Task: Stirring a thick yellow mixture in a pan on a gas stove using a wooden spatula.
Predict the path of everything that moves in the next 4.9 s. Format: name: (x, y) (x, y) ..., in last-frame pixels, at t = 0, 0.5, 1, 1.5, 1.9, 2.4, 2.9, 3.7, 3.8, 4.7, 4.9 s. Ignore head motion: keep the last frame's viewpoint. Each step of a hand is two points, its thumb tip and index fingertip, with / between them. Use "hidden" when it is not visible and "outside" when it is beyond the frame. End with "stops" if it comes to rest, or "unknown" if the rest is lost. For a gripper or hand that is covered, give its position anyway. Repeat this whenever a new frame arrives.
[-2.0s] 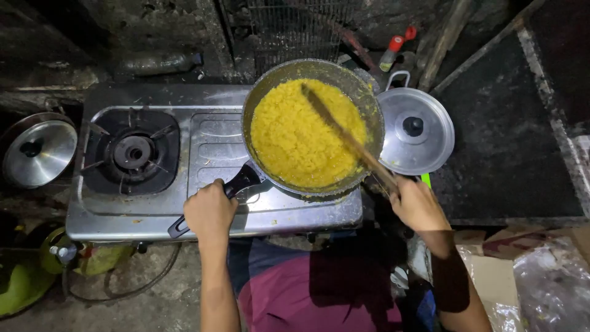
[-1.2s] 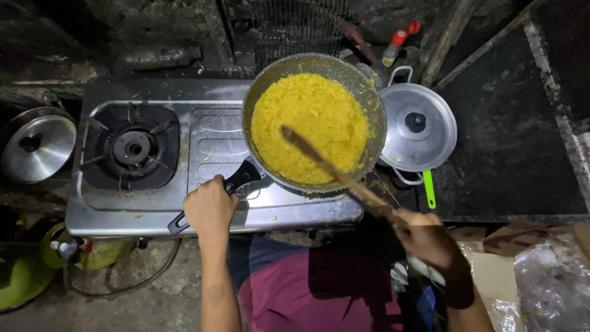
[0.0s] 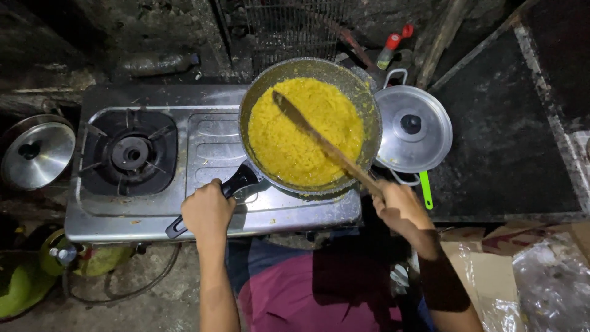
wooden spatula: (328, 147) (344, 156) (343, 174) (341, 172) (371, 156) (375, 152) (350, 171) (329, 148) (341, 141) (370, 155) (353, 168)
right hand: (373, 204)/(370, 196) (382, 213)/(384, 205) (386, 233)/(388, 224) (383, 230)/(382, 213) (410, 218)/(409, 207) (408, 215)/(410, 203) (391, 232)/(395, 214) (371, 204)/(369, 196) (379, 198)/(378, 190) (404, 213)/(405, 199) (393, 227)/(396, 209)

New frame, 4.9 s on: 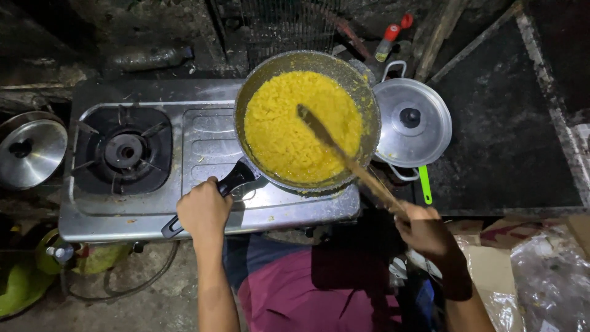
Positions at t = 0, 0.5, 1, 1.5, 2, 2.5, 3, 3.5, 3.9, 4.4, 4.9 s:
wooden spatula: (352, 164) (346, 141) (309, 153) (308, 156) (361, 142) (373, 155) (364, 166) (370, 150) (317, 185) (359, 140) (345, 145)
right hand: (392, 223)/(395, 205) (383, 197)/(384, 189) (355, 205)/(359, 193) (357, 205)/(357, 207) (390, 197)/(389, 190) (399, 210)/(405, 196) (405, 223)/(402, 221) (405, 215)/(407, 202) (371, 238)/(370, 233) (400, 195)/(398, 188) (386, 197)/(384, 187)

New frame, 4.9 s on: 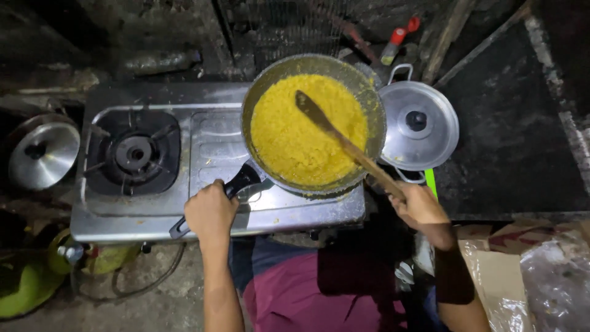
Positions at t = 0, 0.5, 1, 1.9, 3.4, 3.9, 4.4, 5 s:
wooden spatula: (350, 148) (361, 149) (361, 146) (336, 168) (358, 160) (380, 154) (337, 167) (365, 160)
right hand: (392, 200)/(390, 189) (399, 206)/(397, 197) (393, 202)/(395, 197) (382, 222)/(386, 211) (386, 218)/(387, 212) (399, 215)/(406, 199) (374, 230)/(380, 216) (394, 225)/(401, 214)

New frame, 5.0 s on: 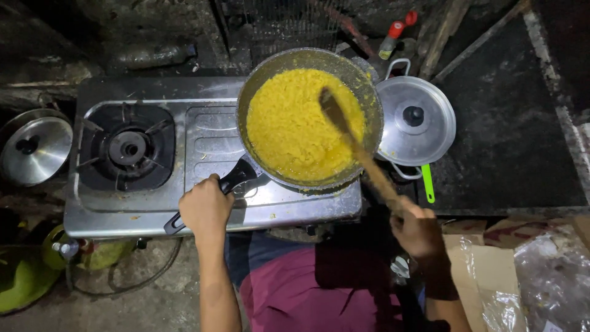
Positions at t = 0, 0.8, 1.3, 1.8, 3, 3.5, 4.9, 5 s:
wooden spatula: (362, 155) (336, 164) (338, 162) (347, 158) (334, 161) (362, 152) (405, 135) (393, 139)
right hand: (391, 220)/(398, 208) (377, 228)/(381, 213) (378, 226)/(381, 210) (381, 219)/(385, 205) (378, 224)/(385, 213) (390, 212)/(397, 191) (445, 166)/(455, 162) (429, 171)/(442, 170)

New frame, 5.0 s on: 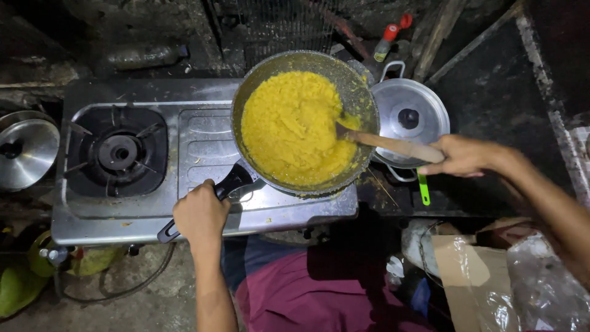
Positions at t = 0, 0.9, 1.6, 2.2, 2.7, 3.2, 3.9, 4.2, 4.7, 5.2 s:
wooden spatula: (387, 143) (367, 147) (407, 125) (375, 158) (362, 156) (355, 157) (373, 129) (398, 123) (409, 149) (347, 176)
right hand: (423, 175)/(436, 174) (409, 172)/(415, 172) (485, 149)/(482, 141) (417, 186)/(411, 185) (392, 187)/(392, 186) (399, 183)/(395, 175) (444, 175)/(450, 149) (469, 155)/(474, 144) (469, 165)/(472, 155) (373, 209)/(371, 206)

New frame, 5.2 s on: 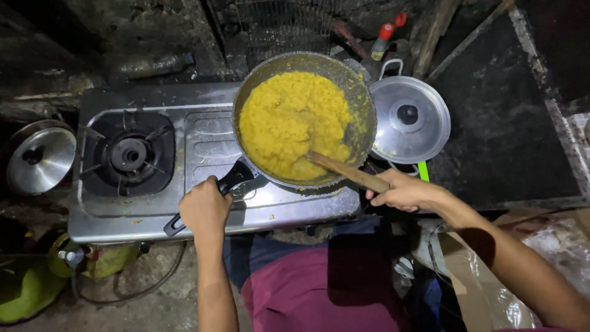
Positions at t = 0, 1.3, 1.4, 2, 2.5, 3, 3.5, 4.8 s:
wooden spatula: (348, 171) (340, 155) (364, 149) (376, 125) (369, 130) (387, 89) (395, 77) (358, 158)
right hand: (374, 202)/(373, 200) (369, 233)/(356, 212) (396, 213)/(396, 201) (413, 159)/(416, 152) (417, 165)/(414, 147) (472, 119)/(468, 105) (488, 54)/(485, 63) (378, 192)/(375, 186)

